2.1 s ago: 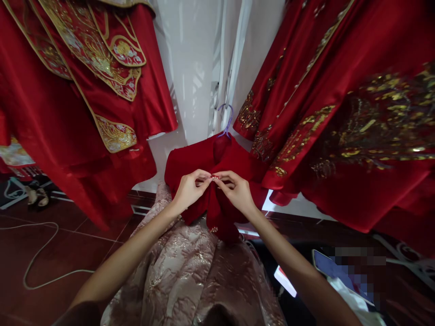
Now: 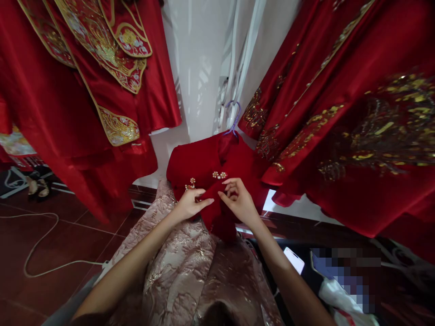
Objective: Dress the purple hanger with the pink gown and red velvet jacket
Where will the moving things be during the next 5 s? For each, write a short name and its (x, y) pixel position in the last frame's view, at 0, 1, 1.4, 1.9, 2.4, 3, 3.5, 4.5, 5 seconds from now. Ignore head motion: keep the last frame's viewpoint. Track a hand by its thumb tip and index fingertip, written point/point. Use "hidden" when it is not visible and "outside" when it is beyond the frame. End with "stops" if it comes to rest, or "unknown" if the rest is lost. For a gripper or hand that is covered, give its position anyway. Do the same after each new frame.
left hand: (215, 201)/(215, 200) (198, 184)/(196, 179) (192, 183)/(190, 181) (196, 183)/(195, 181) (196, 185)/(195, 183) (197, 185)/(196, 182) (198, 187)/(197, 183) (201, 204)/(197, 199) (206, 208)/(204, 209)
right hand: (220, 192)/(226, 185) (209, 199)/(213, 200) (208, 190)/(214, 184) (201, 183)/(201, 180) (201, 184)/(201, 182) (201, 186)/(200, 183) (201, 185)/(201, 182) (203, 204)/(205, 197) (208, 214)/(209, 206)

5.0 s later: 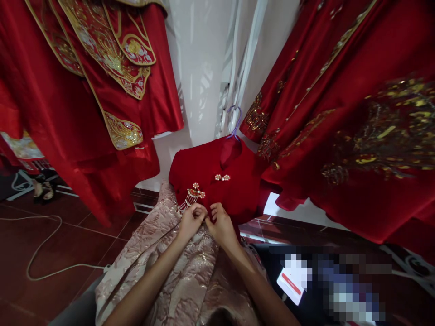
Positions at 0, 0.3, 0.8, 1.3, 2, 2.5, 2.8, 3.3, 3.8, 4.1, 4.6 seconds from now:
left hand: (208, 212)/(206, 212) (202, 207)/(198, 194) (198, 206)/(197, 206) (201, 209)/(202, 195) (195, 208)/(188, 191) (192, 209)/(191, 204) (193, 212)/(193, 210) (195, 215)/(194, 212) (191, 214)/(191, 211) (192, 215)/(191, 216) (196, 215)/(195, 213)
right hand: (210, 218)/(210, 210) (216, 216)/(215, 213) (211, 228)/(214, 220) (207, 231)/(214, 224) (206, 227)/(213, 224) (207, 223)/(210, 221) (208, 223)/(210, 219) (206, 220)/(206, 219) (199, 214)/(201, 213) stops

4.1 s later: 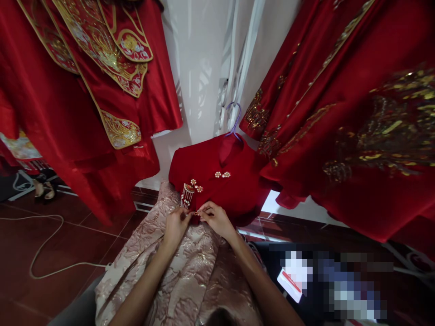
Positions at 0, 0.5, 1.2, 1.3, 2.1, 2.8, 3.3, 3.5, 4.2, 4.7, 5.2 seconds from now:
left hand: (192, 214)/(191, 215) (195, 214)/(195, 212) (195, 214)/(195, 212) (195, 215)/(196, 212) (192, 215)/(196, 215) (194, 216)/(197, 216) (195, 216)/(197, 216) (196, 218)/(195, 213) (197, 216)/(195, 215) (203, 220)/(199, 219) (200, 193)/(204, 195)
right hand: (199, 213)/(200, 212) (199, 212)/(199, 211) (199, 211)/(198, 210) (199, 212)/(198, 210) (201, 214)/(196, 215) (199, 215)/(198, 213) (201, 215)/(198, 212) (202, 219)/(199, 213) (201, 217)/(202, 210) (201, 226)/(202, 214) (206, 220)/(213, 220)

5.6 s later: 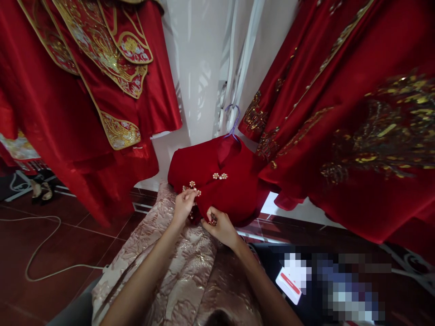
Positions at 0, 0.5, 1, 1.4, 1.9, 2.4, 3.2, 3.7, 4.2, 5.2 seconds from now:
red velvet jacket: (218, 180) (219, 180) (218, 179) (219, 180) (220, 180) (220, 180) (222, 181) (223, 170) (219, 160) (216, 161)
left hand: (199, 192)/(199, 192) (196, 192)/(199, 189) (198, 189)/(196, 192) (214, 185)/(217, 179) (220, 183)/(224, 179) (223, 182)/(223, 180) (226, 179)/(225, 180) (194, 163)/(198, 156) (173, 154)/(171, 146) (173, 157)/(173, 155)
right hand: (205, 222)/(211, 222) (206, 221)/(212, 221) (206, 222)/(212, 222) (206, 222)/(211, 222) (209, 224)/(213, 222) (215, 225)/(218, 223) (218, 222)/(221, 218) (204, 175)/(218, 167) (241, 169)/(253, 164) (235, 165)/(245, 153)

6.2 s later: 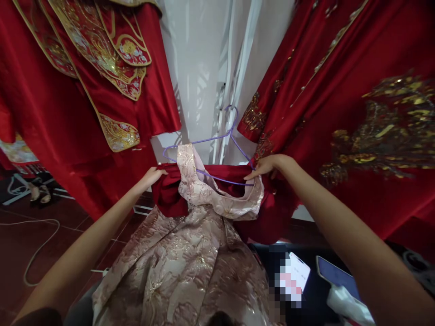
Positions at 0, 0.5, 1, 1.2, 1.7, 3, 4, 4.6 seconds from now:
red velvet jacket: (212, 178) (174, 207) (177, 213) stops
pink brocade gown: (194, 252) (194, 258) (194, 260) (195, 262) (197, 262) (199, 263) (201, 264) (205, 259)
left hand: (167, 173)/(170, 171) (172, 192)/(173, 192) (172, 184)/(173, 174) (184, 158)/(188, 156) (189, 162)/(193, 159) (216, 184)/(217, 186) (212, 189)/(211, 190) (194, 168)/(197, 167)
right hand: (246, 179)/(257, 178) (248, 176)/(258, 186) (251, 197)/(264, 206) (247, 194)/(259, 201) (249, 187)/(257, 194) (250, 186)/(249, 186) (279, 176)/(281, 176) (264, 155)/(262, 155)

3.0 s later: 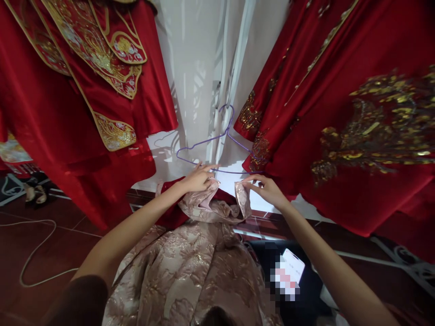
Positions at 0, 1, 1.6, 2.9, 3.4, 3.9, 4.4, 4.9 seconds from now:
red velvet jacket: (173, 212) (173, 212) (173, 212) (173, 212) (173, 212) (165, 199) (181, 172) (189, 172)
pink brocade gown: (192, 257) (192, 257) (192, 253) (192, 248) stops
left hand: (212, 182)/(213, 184) (207, 187)/(207, 188) (191, 166)/(194, 165) (174, 157)/(176, 158) unknown
right hand: (245, 183)/(245, 183) (274, 173)/(276, 173) (259, 153)/(257, 153) (259, 152)/(259, 154) (256, 153)/(257, 155) (256, 153)/(256, 155) (252, 155)/(254, 161) (234, 152)/(243, 155)

